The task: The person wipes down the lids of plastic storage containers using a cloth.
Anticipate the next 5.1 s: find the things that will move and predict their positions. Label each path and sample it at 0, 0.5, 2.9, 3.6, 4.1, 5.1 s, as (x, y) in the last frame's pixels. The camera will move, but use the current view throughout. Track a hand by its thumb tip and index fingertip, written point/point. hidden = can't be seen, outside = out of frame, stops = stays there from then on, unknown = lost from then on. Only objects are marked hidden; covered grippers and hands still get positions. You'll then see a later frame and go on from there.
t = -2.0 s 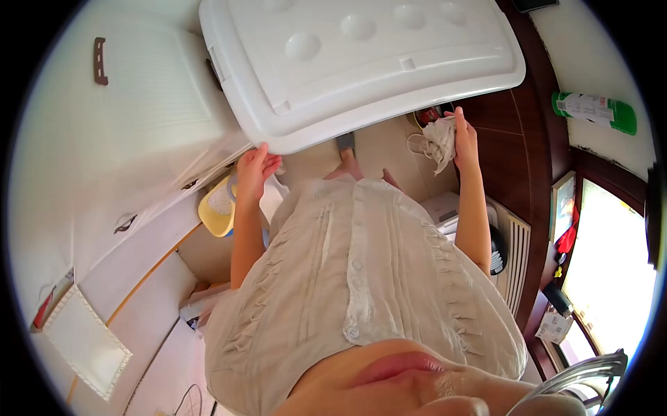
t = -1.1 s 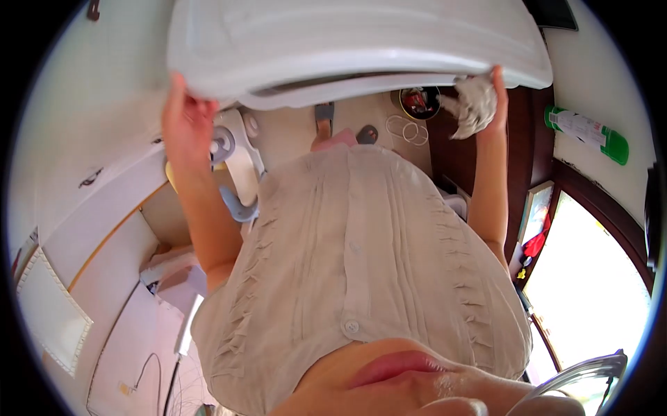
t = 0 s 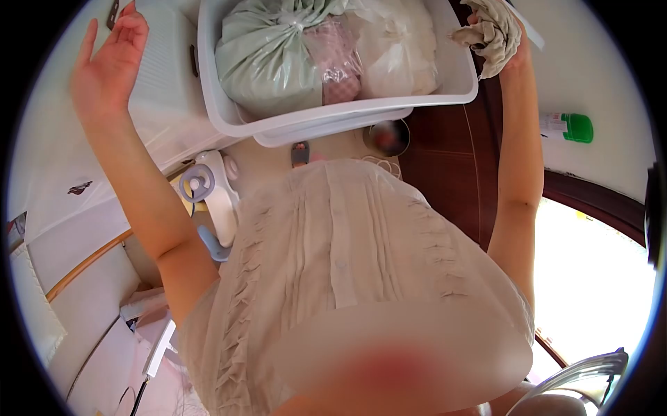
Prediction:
white plastic storage box lid: (526, 23) (518, 10) hidden (359, 39) (360, 62) (326, 23)
beige wiping cloth: (492, 36) (499, 29) hidden (412, 127) (392, 128) (364, 68)
left hand: (97, 33)/(128, 8) (286, 62)/(271, 24) unknown
right hand: outside/(491, 5) (513, 2)/outside unknown

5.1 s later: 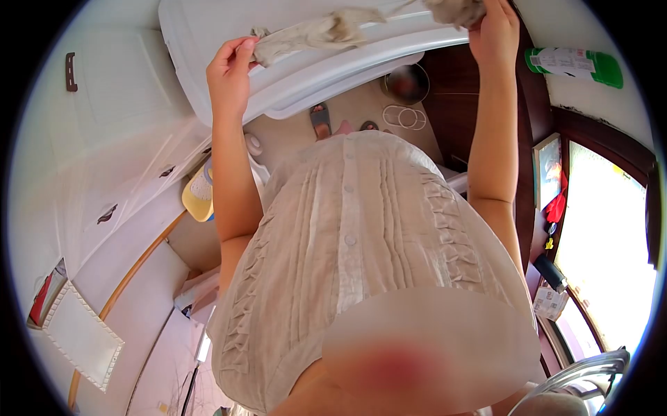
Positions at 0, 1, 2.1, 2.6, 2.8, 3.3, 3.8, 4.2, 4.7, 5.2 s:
beige wiping cloth: (328, 29) (217, 8) outside (480, 17) (487, 35) (327, 16) (328, 16) (446, 39) (444, 13) (270, 18)
left hand: (257, 42)/(259, 36) (154, 28)/(161, 7) (247, 17)/(246, 13) (360, 9)/outside (399, 22)/(396, 10) outside outside (441, 102)/(478, 76) (200, 99)/(186, 100) (202, 97)/(189, 97)

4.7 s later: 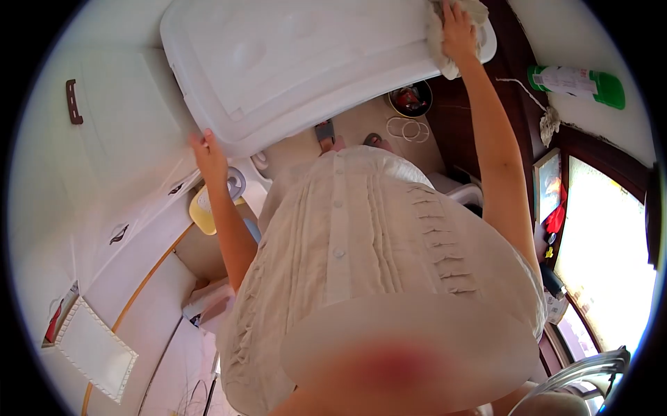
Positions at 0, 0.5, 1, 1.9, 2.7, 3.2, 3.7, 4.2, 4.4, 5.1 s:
beige wiping cloth: (450, 36) (277, 45) (329, 18) (218, 30) (229, 33) (229, 23) (199, 43) (188, 45) (186, 44) (206, 95)
right hand: (437, 22)/(442, 3) (261, 77)/(254, 55) (290, 24)/(297, 5) (231, 36)/(221, 28) (234, 45)/(224, 28) (225, 36)/(222, 17) (203, 73)/(191, 59) (186, 52)/(176, 40) (175, 32)/(172, 16) (210, 100)/(199, 86)

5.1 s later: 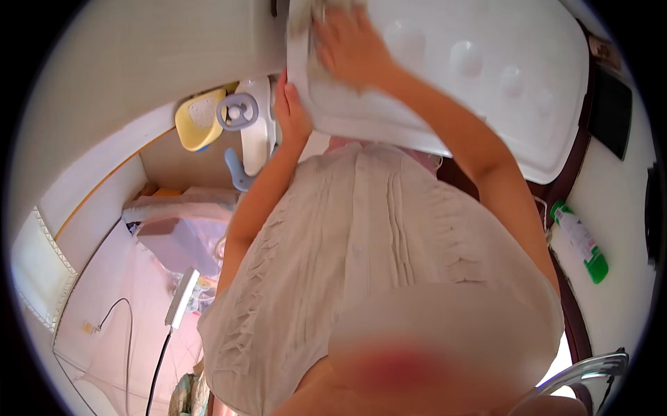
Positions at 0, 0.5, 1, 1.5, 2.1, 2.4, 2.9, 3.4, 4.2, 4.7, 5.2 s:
beige wiping cloth: (321, 36) (335, 66) (495, 140) (381, 94) (520, 141) (487, 124) (489, 122) (520, 122) (553, 123) (564, 109) (575, 94)
left hand: (291, 87)/(288, 71) (291, 84)/(290, 69) (285, 80)/(282, 68) (287, 81)/(285, 68) (311, 89)/(302, 64) (330, 92)/(338, 72) (387, 105)/(402, 93) (445, 127)/(464, 106) stops
right hand: (322, 46)/(320, 19) (316, 95)/(316, 71) (500, 161)/(501, 151) (355, 126)/(358, 102) (512, 147)/(517, 141) (482, 138)/(488, 130) (466, 135)/(471, 124) (547, 166)/(551, 163) (561, 126)/(566, 120) (576, 63)/(586, 62) (571, 106)/(578, 102)

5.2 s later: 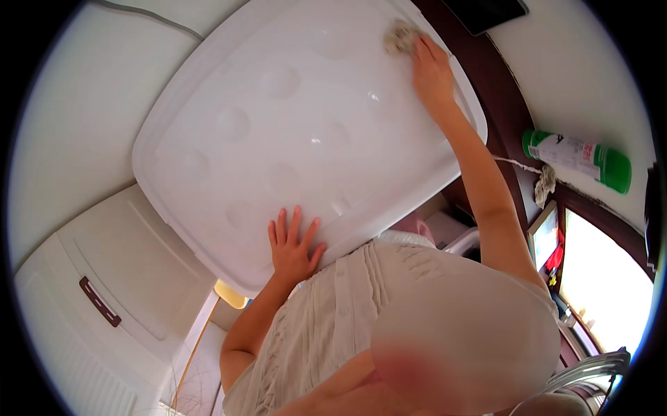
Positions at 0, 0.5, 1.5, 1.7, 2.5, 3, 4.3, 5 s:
beige wiping cloth: (401, 38) (262, 18) (192, 86) (167, 113) (169, 169) (184, 184) (141, 134) (174, 86)
right hand: (414, 55)/(415, 40) (260, 20)/(258, 15) (204, 92)/(187, 89) (186, 124)/(170, 126) (175, 202)/(164, 201) (206, 209)/(193, 204) (151, 137)/(141, 132) (178, 119)/(169, 109)

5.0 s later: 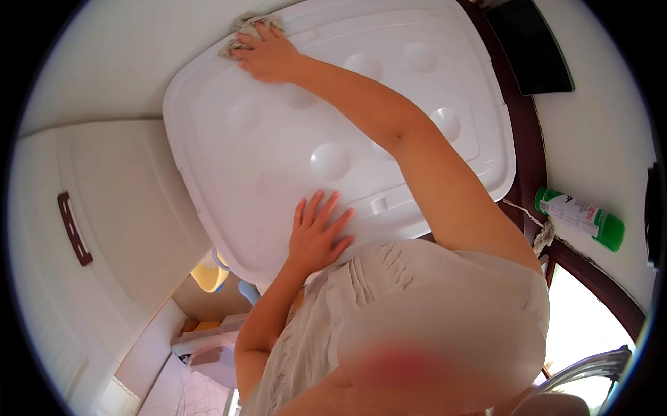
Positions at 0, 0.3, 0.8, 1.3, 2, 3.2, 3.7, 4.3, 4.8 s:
beige wiping cloth: (252, 31) (344, 6) (434, 48) (501, 101) hidden (497, 203) (471, 211) (432, 221) (475, 216)
right hand: (241, 64)/(234, 51) (345, 21)/(332, 7) (433, 7)/outside (494, 121)/(493, 102) (482, 72)/(483, 57) (477, 217)/(487, 205) (496, 182)/(505, 165) (407, 248)/(405, 233) (442, 231)/(451, 222)

